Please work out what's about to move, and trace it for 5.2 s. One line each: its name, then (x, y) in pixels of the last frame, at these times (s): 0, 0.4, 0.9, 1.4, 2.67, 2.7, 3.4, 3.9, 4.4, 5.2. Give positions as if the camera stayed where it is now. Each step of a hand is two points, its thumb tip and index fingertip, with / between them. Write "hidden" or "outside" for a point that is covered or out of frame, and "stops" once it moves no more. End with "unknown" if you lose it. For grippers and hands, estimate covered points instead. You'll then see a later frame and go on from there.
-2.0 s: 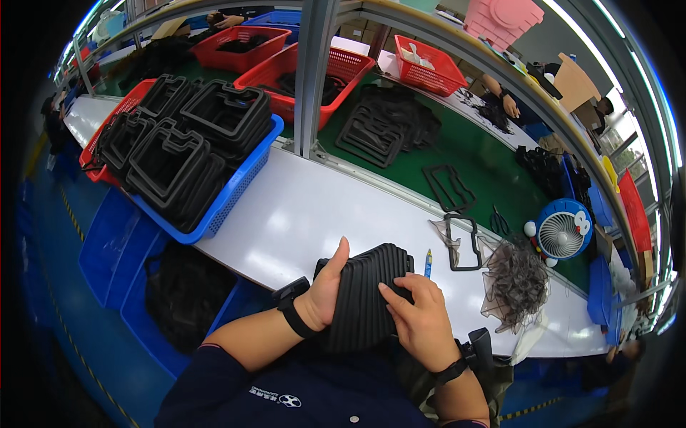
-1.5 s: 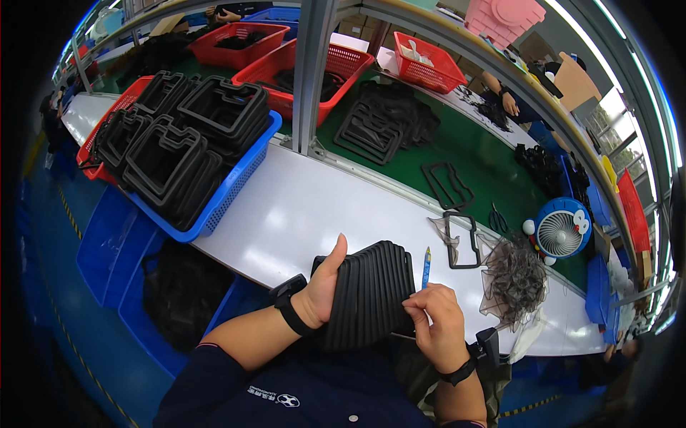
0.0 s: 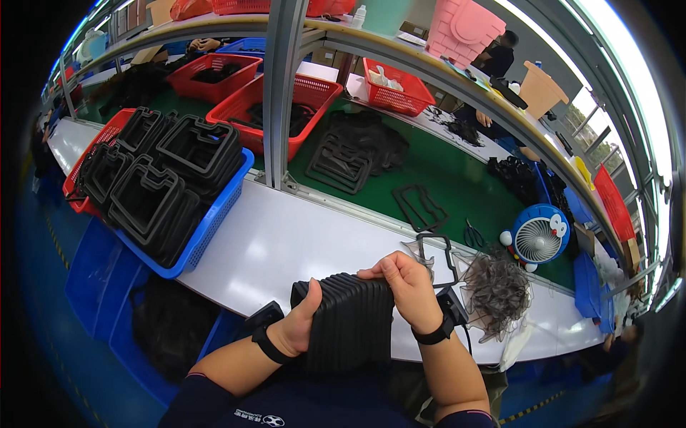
stack of black rubber gaskets: (349, 321) (350, 323) (344, 327) (351, 326) (354, 328) (349, 326) (349, 310) (351, 297) (350, 297) (339, 288)
right hand: (374, 269)/(367, 261) (369, 287)/(368, 275) (358, 289)/(356, 286) (413, 281)/(431, 242) (450, 284)/(444, 290) (469, 288)/(465, 291) (517, 349)/(518, 351) (450, 329)/(483, 293) (357, 343)/(401, 287) (382, 312)/(382, 295)

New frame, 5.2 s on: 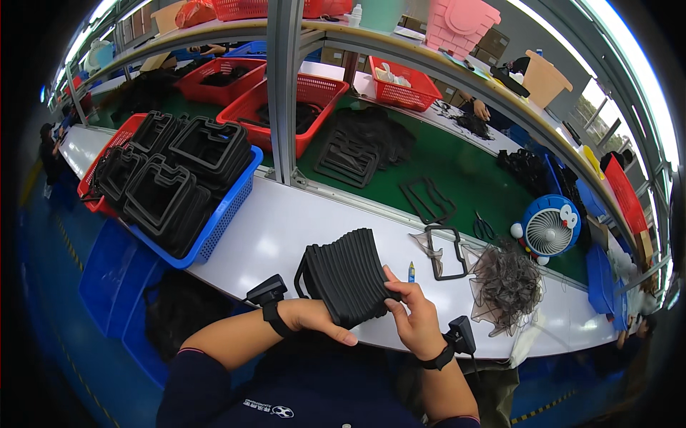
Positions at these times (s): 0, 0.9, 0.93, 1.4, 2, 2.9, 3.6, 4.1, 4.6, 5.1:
stack of black rubber gaskets: (345, 277) (347, 304) (342, 304) (341, 283) (346, 279) (350, 280) (350, 283) (353, 280) (357, 279) (348, 274)
left hand: (351, 347)/(370, 316) (293, 264)/(370, 273) (290, 259)/(365, 270) (290, 231)/(368, 247) (302, 232)/(371, 248) (308, 240)/(377, 249) (309, 242)/(369, 255) (308, 239)/(370, 253) (310, 305)/(354, 286) (339, 335)/(373, 302)
right hand: (388, 302)/(387, 284) (373, 290)/(372, 269) (360, 304)/(355, 270) (370, 322)/(365, 311) (342, 329)/(348, 281) (373, 311)/(380, 301) (365, 303)/(370, 286) (378, 314)/(380, 284) (380, 307)/(386, 277) (380, 300)/(382, 284)

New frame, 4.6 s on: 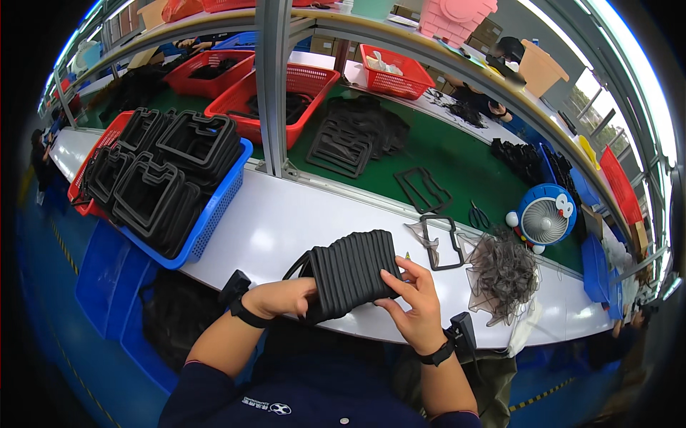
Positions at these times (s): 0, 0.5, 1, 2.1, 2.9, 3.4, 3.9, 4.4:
stack of black rubber gaskets: (354, 273) (344, 268) (341, 297) (348, 287) (347, 289) (343, 294) (354, 285) (353, 285)
black rubber gasket: hidden hidden hidden hidden hidden hidden (307, 297) (293, 300)
left hand: (306, 303)/(350, 280) (337, 331)/(371, 296) (285, 247)/(365, 259) (308, 234)/(380, 254) (297, 239)/(377, 257) (297, 234)/(373, 252) (319, 232)/(357, 256) (327, 287)/(329, 280)
right hand: (378, 301)/(384, 271) (377, 294)/(379, 278) (378, 258)/(377, 249) (343, 342)/(339, 326) (329, 342)/(332, 333) (385, 297)/(399, 266) (381, 288)/(378, 265) (376, 290)/(373, 264)

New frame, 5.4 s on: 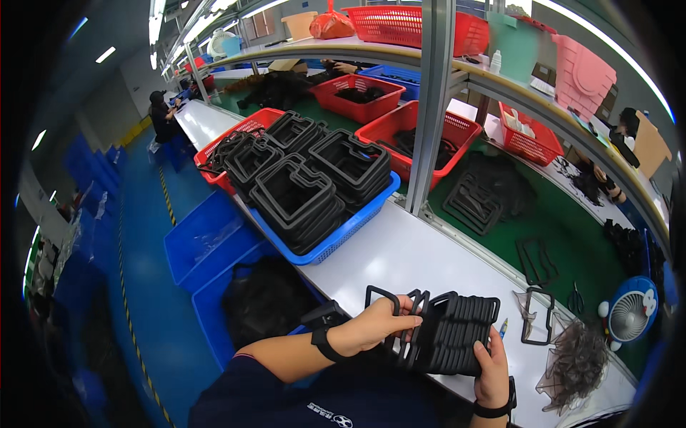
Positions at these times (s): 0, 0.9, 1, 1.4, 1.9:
black rubber gasket: (383, 316) (389, 136) stops
small bunch of black rubber gaskets: (412, 330) (351, 153) (351, 202) (405, 324) hidden
left hand: (420, 320)/(419, 316) (369, 100)/(372, 104) (384, 166)/(392, 166) (429, 300)/(432, 311) (432, 294)/(456, 307)
right hand: (477, 345)/(482, 322) (467, 337)/(471, 317) (470, 336)/(475, 316) (466, 338)/(471, 317) (474, 333)/(469, 312)

